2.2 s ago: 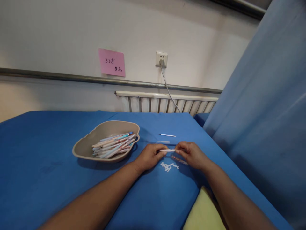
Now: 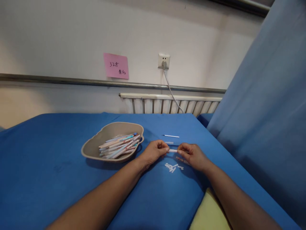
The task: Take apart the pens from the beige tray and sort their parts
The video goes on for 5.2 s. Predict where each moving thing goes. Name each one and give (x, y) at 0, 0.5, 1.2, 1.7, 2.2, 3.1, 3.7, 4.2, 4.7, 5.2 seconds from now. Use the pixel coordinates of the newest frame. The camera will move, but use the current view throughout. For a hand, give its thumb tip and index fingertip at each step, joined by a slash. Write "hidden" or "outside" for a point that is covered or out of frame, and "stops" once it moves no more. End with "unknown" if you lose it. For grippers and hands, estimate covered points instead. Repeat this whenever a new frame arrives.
white pen: (173, 151) (171, 155) (122, 139) hidden hidden hidden hidden hidden hidden hidden
translucent pen grip section: (169, 143) (169, 143) (169, 143) (170, 143) (169, 142) (159, 144) (160, 143) (161, 143) (162, 145) (168, 153)
white pen refill with blue tip: (171, 136) (171, 136) (171, 136) (171, 136) (171, 136) (171, 134) (174, 143) (177, 142) (176, 145) (174, 152)
red and white patterned pen barrel: (183, 160) (182, 161) (180, 161) (181, 157) (184, 143) (178, 159) stops
left hand: (172, 149)/(168, 151) (172, 157)/(173, 157) (125, 141)/(122, 140) (166, 145)/(168, 142) (167, 143)/(167, 143) (160, 145)/(159, 144) (161, 144)/(161, 143) (161, 145)/(161, 143) (162, 146)/(162, 145) (170, 156)/(170, 153)
right hand: (178, 153)/(179, 156) (176, 153)/(175, 157) (181, 162)/(183, 161) (182, 158)/(185, 159) (183, 144)/(182, 146) (176, 138)/(173, 138) (183, 144)/(178, 144) (185, 144)/(180, 144) (185, 145)/(180, 147) (175, 151)/(171, 146)

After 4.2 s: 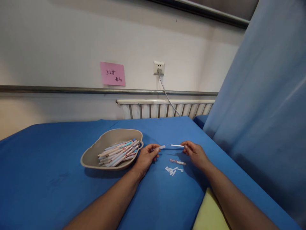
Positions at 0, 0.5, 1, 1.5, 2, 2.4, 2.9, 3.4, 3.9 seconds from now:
translucent pen grip section: (161, 148) (162, 149) (168, 157) (172, 162) (163, 149) (164, 150) (163, 149) (165, 151) (167, 155)
white pen refill with blue tip: (176, 146) (175, 148) (174, 155) (178, 157) (165, 141) (166, 142) (165, 141) (169, 145) (173, 150)
red and white patterned pen barrel: (178, 162) (178, 162) (178, 162) (178, 162) (178, 162) (178, 162) (178, 160) (184, 146) (185, 146)
left hand: (161, 149)/(160, 148) (162, 150)/(162, 149) (170, 160)/(170, 157) (174, 168)/(176, 166) (168, 154)/(165, 152) (167, 155)/(165, 153) (167, 154)/(164, 152) (167, 156)/(166, 153) (169, 160)/(170, 158)
right hand: (184, 146)/(179, 147) (183, 148)/(180, 150) (175, 154)/(171, 150) (188, 145)/(172, 142) (190, 143)/(190, 145) (186, 150)/(187, 150) (182, 162)/(182, 162) (185, 144)/(186, 147) (187, 142)/(188, 146)

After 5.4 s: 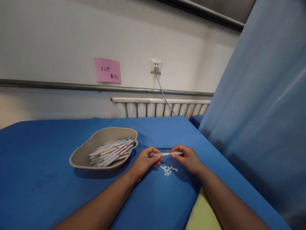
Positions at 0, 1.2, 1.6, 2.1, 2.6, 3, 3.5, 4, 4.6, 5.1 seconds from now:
translucent pen grip section: (159, 155) (158, 157) (161, 159) (163, 158) (163, 157) (162, 158) (165, 158) stops
left hand: (163, 155)/(161, 156) (166, 160)/(162, 157) (162, 152)/(161, 163) (165, 159)/(160, 160) (165, 160)/(163, 159) (166, 160)/(164, 159) (165, 159)/(162, 160) (166, 160)/(165, 162) (166, 160)/(165, 160) (165, 160)/(162, 161)

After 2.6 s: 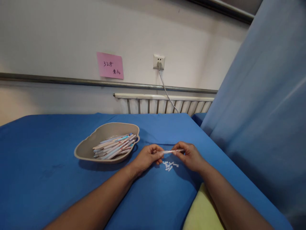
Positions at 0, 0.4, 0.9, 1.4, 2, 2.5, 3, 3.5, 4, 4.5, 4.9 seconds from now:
red and white patterned pen barrel: (177, 151) (178, 152) (177, 152) (177, 153) (178, 152) (178, 153) (178, 152) (173, 154) (177, 153) (170, 154) (170, 155)
right hand: (174, 153)/(173, 153) (173, 153)/(173, 154) (173, 155)/(172, 155) (173, 155)/(172, 156) (174, 154)/(173, 155) (173, 155)/(173, 155) (173, 155)/(173, 155) (172, 153)/(174, 156) (172, 155)/(172, 155) (170, 154)/(170, 156) (170, 156)/(172, 160)

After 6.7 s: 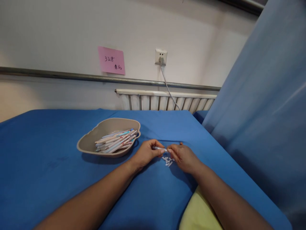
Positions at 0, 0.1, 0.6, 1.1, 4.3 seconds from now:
translucent pen grip section: (160, 149) (159, 149) (159, 149) (163, 144) (159, 156)
red and white patterned pen barrel: (169, 151) (171, 151) (168, 152) (176, 141) (173, 147)
left hand: (167, 151)/(163, 149) (166, 150)/(162, 149) (167, 152)/(163, 151) (162, 144)/(158, 145) unknown
right hand: (168, 152)/(168, 153) (168, 154)/(168, 150) (169, 152)/(169, 156) (174, 139)/(173, 140) (169, 145)/(170, 149)

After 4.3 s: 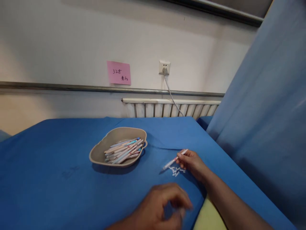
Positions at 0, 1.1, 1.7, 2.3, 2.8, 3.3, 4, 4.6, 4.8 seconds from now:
red and white patterned pen barrel: (180, 155) (131, 137) (125, 139) stops
bunch of small white pen parts: (176, 171) (170, 169) (166, 166) (160, 178) (157, 175) (153, 172) (156, 174) stops
small red piece with silver tip: (188, 153) (188, 153) (188, 153) (188, 153) (188, 153) (188, 153) (188, 153) (187, 153) (182, 154)
right hand: (178, 154)/(178, 158) (169, 177)/(168, 165) (171, 166)/(170, 167) (160, 169)/(159, 171) (176, 170)/(175, 168) (167, 166)/(164, 162) (172, 161)/(171, 162) (187, 152)/(186, 151) (182, 154)/(181, 155)

